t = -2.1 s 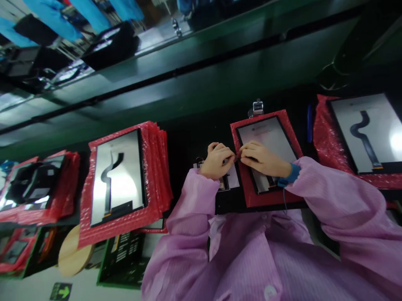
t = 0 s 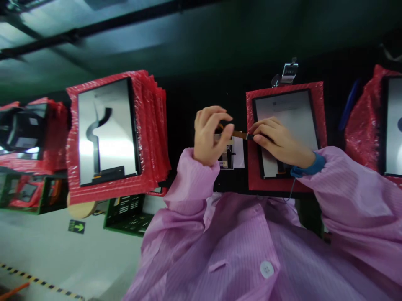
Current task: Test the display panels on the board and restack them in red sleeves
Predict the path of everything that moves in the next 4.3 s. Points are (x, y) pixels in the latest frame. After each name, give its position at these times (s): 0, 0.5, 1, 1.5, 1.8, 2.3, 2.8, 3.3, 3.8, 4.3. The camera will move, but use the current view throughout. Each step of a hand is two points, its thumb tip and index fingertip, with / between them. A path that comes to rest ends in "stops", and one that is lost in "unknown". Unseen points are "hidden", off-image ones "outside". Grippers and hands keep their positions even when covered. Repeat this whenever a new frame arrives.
left hand: (230, 124)/(230, 125) (246, 166)/(246, 163) (338, 147)/(329, 155) (351, 150)/(339, 154) (352, 150)/(337, 154) (335, 184)/(330, 182) (301, 215)/(298, 215) (261, 180)/(261, 166) (261, 182)/(267, 168) (264, 181)/(264, 171)
right hand: (253, 136)/(251, 141) (261, 140)/(254, 132) (230, 191)/(223, 190) (254, 200)/(250, 203) (265, 215)/(257, 214) (278, 299)/(270, 273) outside/(312, 273) (304, 178)/(308, 165) (303, 174)/(314, 161) (324, 177)/(327, 163)

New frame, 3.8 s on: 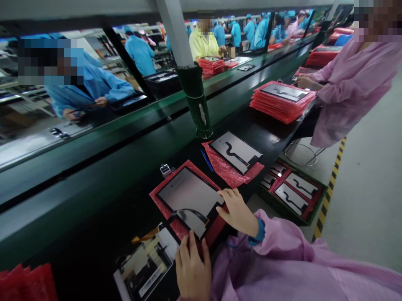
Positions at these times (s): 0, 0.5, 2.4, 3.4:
display panel with black ribbon cable: (191, 201) (190, 197) (158, 230) (163, 227)
right hand: (218, 207)/(216, 195) (219, 202)/(217, 192) (173, 267)/(168, 272) (182, 254)/(169, 261)

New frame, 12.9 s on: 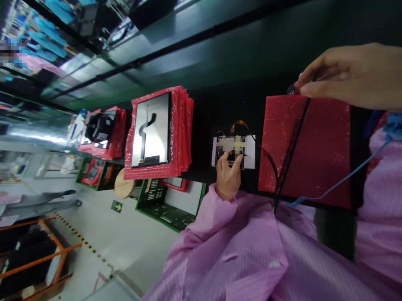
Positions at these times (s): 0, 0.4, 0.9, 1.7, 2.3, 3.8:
display panel with black ribbon cable: (293, 150) (299, 149) (318, 157) (302, 144) (300, 144) (295, 143)
orange flex cable: (241, 123) (241, 123) (241, 123) (241, 123) (248, 128) (256, 140)
left hand: (236, 165)/(241, 155) (236, 166)/(243, 156) (263, 185)/(269, 172) (257, 184)/(269, 174) (251, 131)/(252, 123) (254, 140)/(254, 145)
right hand: (296, 86)/(298, 86) (303, 89)/(304, 77) (353, 101)/(357, 67) (336, 105)/(335, 91) (259, 142)/(267, 145) (258, 143)/(259, 147)

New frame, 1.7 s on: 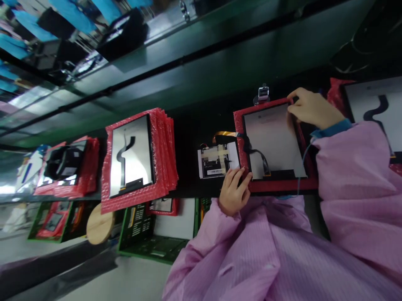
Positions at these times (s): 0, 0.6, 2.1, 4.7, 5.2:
display panel with black ribbon cable: (274, 142) (271, 142) (267, 142) (128, 165) (128, 165)
orange flex cable: (225, 134) (227, 136) (236, 145) (213, 128) (213, 128)
left hand: (245, 186)/(253, 174) (229, 138)/(230, 131) (234, 146)/(235, 151) (92, 207)/(79, 199) unknown
right hand: (290, 108)/(287, 98) (238, 147)/(245, 148) (238, 148)/(239, 152) (255, 120)/(256, 117) (256, 127)/(256, 126)

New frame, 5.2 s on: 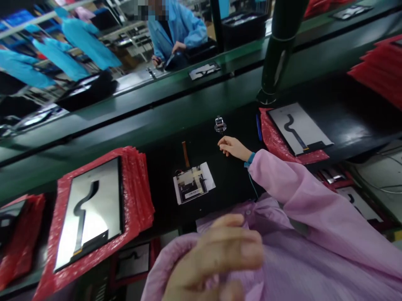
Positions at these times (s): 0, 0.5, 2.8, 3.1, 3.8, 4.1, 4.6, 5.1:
display panel with black ribbon cable: (300, 128) (300, 128) hidden (276, 145) (247, 167) (246, 168) (243, 169) (242, 170)
red bubble sleeve: (292, 136) (292, 136) (247, 167) (245, 168) (247, 173) stops

